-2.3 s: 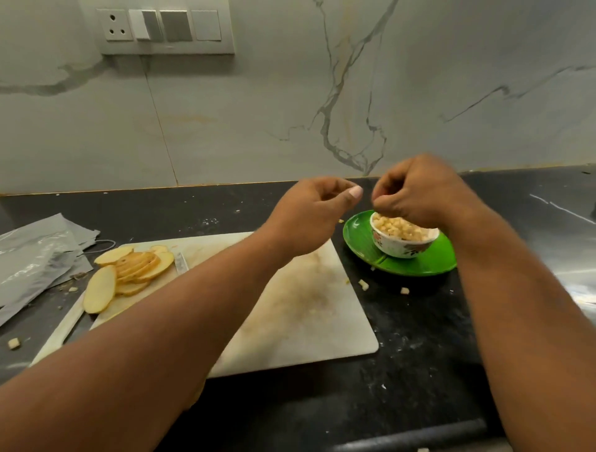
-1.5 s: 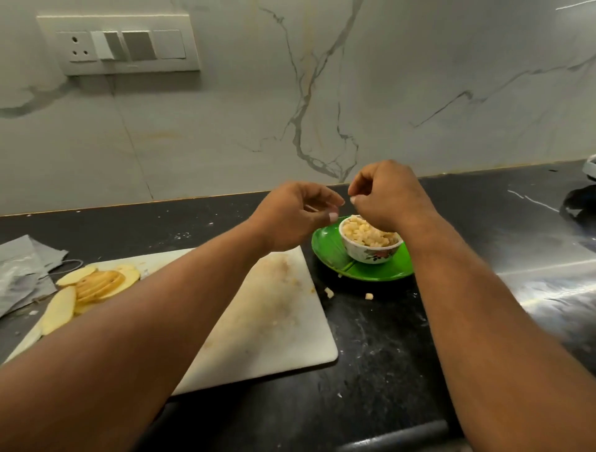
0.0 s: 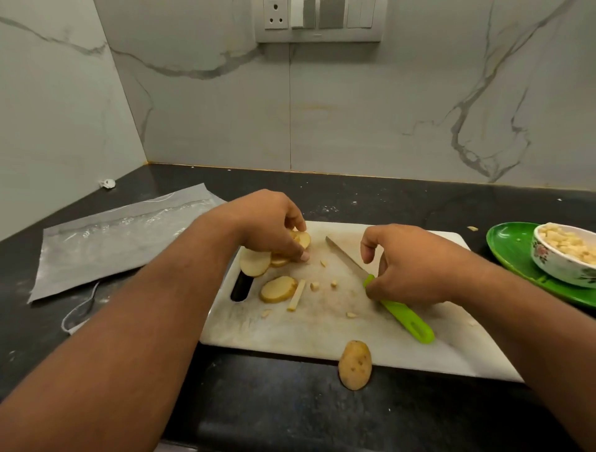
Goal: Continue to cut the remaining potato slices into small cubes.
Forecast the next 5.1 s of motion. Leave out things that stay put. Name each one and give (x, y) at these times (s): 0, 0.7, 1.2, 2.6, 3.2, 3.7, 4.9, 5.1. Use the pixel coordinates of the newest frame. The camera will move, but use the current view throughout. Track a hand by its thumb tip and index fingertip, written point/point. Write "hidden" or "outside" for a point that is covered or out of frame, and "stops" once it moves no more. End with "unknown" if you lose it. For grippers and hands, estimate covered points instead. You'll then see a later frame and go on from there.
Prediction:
green-handled knife: (374, 284) (399, 234) (431, 301) (392, 289) (394, 273) (395, 296) (374, 258) (367, 272)
potato slice: (301, 240) (350, 244) (349, 247) (346, 258) (364, 252) stops
left hand: (310, 253)/(307, 226) (346, 225)/(362, 222) (342, 237)/(341, 231) (377, 242)/(383, 241) (361, 248)/(355, 239) (363, 243)/(352, 241) (354, 247)/(341, 244) (350, 249)/(340, 245)
right hand: (362, 291)/(364, 264) (402, 258)/(393, 225) (445, 317)/(433, 298) (399, 296)/(384, 269) (400, 288)/(396, 281) (399, 320)/(399, 301) (379, 286)/(380, 273) (370, 297)/(374, 286)

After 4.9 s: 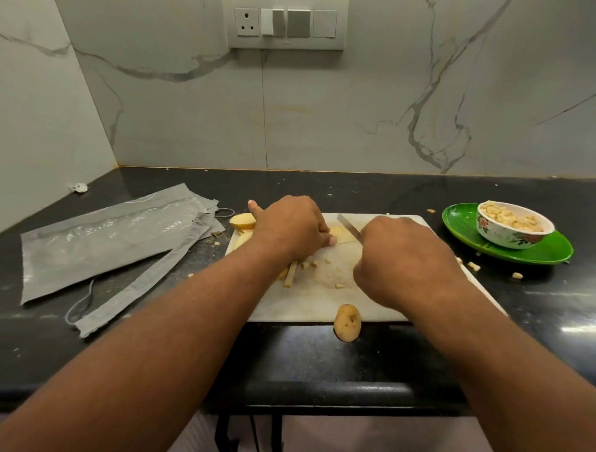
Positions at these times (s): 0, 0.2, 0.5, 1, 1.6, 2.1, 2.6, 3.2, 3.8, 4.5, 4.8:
green-handled knife: (357, 233) (351, 246) (364, 245) (366, 260) (354, 245) (362, 260) (358, 272) (336, 251) (368, 212) (353, 207) (353, 203)
left hand: (336, 230)/(324, 229) (333, 233)/(323, 231) (334, 232)/(323, 233) (331, 233)/(323, 233) (325, 232)/(322, 233) (326, 233)/(319, 235) (322, 236)/(320, 238) (320, 238)/(316, 239) (309, 232)/(319, 218) (331, 240)/(333, 215) (341, 241)/(340, 222)
right hand: (362, 255)/(363, 245) (355, 267)/(358, 256) (370, 266)/(370, 255) (371, 278)/(365, 265) (361, 267)/(359, 254) (367, 277)/(359, 263) (357, 304)/(354, 267) (340, 271)/(339, 259) (358, 230)/(369, 226) (359, 227)/(351, 224) (355, 224)/(351, 219)

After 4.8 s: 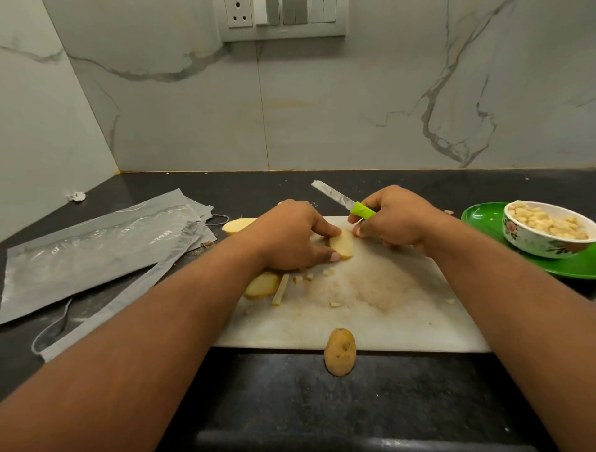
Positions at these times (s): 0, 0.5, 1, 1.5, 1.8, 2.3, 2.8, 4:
green-handled knife: (355, 207) (380, 213) (372, 247) (371, 269) (393, 290) (352, 255) (362, 241) (338, 245)
left hand: (340, 252)/(340, 229) (347, 251)/(345, 232) (352, 249)/(346, 231) (353, 246)/(343, 234) (354, 245)/(342, 234) (350, 242)/(340, 236) (342, 243)/(339, 239) (339, 244)/(333, 245)
right hand: (357, 231)/(352, 225) (394, 227)/(379, 214) (378, 261)/(369, 243) (379, 284)/(374, 272) (400, 311)/(387, 280) (360, 278)/(360, 264) (373, 263)/(371, 253) (345, 268)/(343, 250)

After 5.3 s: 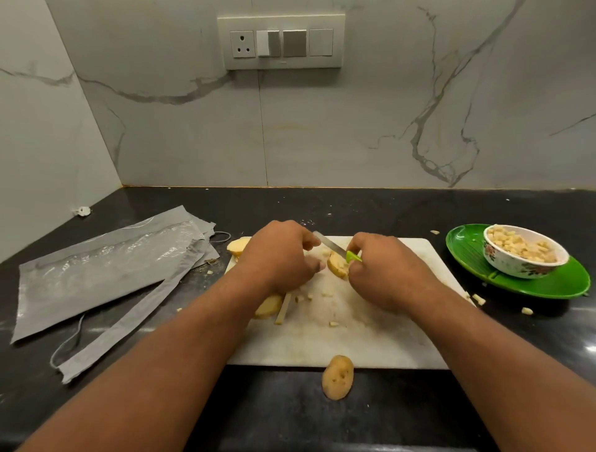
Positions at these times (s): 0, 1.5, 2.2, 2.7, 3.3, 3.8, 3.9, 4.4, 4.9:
green-handled knife: (347, 255) (366, 233) (376, 235) (366, 241) (380, 274) (403, 306) (400, 299) (372, 262) (391, 301)
potato slice: (338, 266) hidden hidden hidden hidden (393, 265) stops
potato slice: hidden (243, 284) (330, 266) (341, 284) (358, 268) (357, 268) (356, 266) stops
left hand: (325, 258)/(318, 236) (260, 286)/(265, 264) (340, 241)/(333, 238) (342, 291)/(338, 270) (363, 269)/(353, 263) (361, 271)/(351, 262) (355, 268)/(350, 259) stops
right hand: (346, 260)/(346, 254) (362, 248)/(375, 246) (368, 253)/(380, 253) (377, 260)/(367, 223) (392, 287)/(380, 263) (408, 323)/(393, 286) (410, 316)/(394, 283) (383, 278)/(376, 258) (399, 319)/(384, 282)

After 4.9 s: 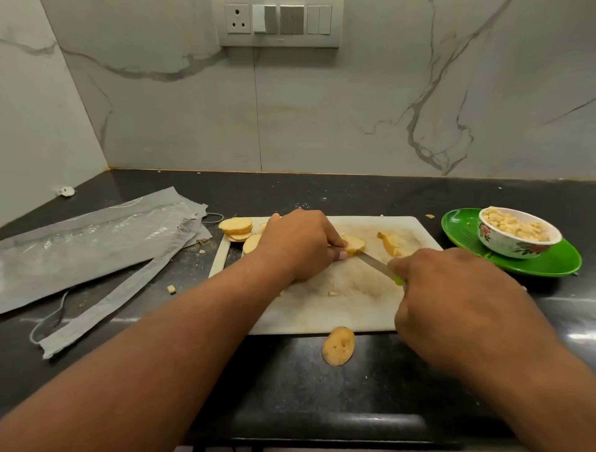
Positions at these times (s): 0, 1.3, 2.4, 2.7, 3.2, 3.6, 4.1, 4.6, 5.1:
green-handled knife: (390, 274) (357, 238) (370, 270) (343, 247) (381, 262) (351, 219) (346, 219) (336, 209) (340, 200)
potato slice: (349, 245) (342, 244) (342, 242) (334, 247) (340, 243) (339, 242) (337, 237) (331, 238) (328, 242)
left hand: (349, 245)/(345, 238) (338, 240)/(331, 238) (333, 238)/(328, 240) (332, 239)/(326, 240) (331, 240)/(326, 240) (325, 239)/(325, 226) (329, 245)/(325, 240) (331, 243)/(326, 222) (324, 246)/(321, 213)
right hand: (398, 291)/(382, 256) (370, 252)/(360, 231) (369, 287)/(359, 244) (350, 256)/(345, 240) (386, 286)/(370, 240) (355, 234)/(373, 231) (356, 229)/(356, 228) (349, 230)/(340, 221) (344, 219)/(343, 212)

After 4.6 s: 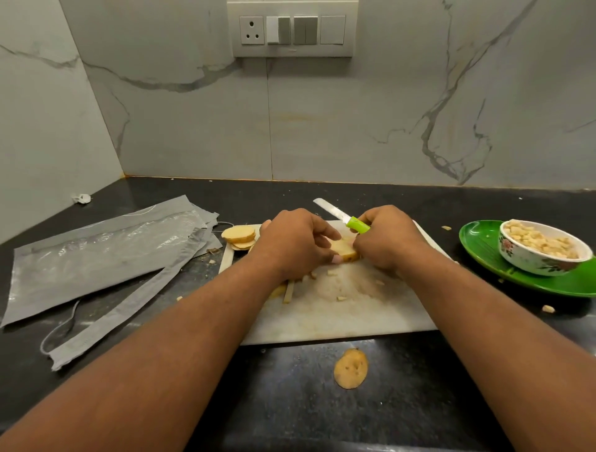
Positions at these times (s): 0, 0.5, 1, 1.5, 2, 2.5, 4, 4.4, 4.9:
green-handled knife: (348, 220) (353, 211) (345, 228) (342, 228) (366, 241) (347, 241) (361, 279) (346, 239) (367, 273)
left hand: (344, 255)/(338, 233) (336, 258)/(333, 224) (353, 257)/(344, 236) (340, 253)/(338, 236) (340, 254)/(340, 240) (341, 247)/(333, 248) (342, 249)/(338, 241) stops
right hand: (362, 242)/(353, 233) (357, 230)/(356, 223) (360, 248)/(356, 248) (360, 248)/(350, 249) (371, 258)/(362, 226) (350, 269)/(348, 252) (345, 327)/(350, 271) (349, 268)/(346, 246) (360, 296)/(354, 250)

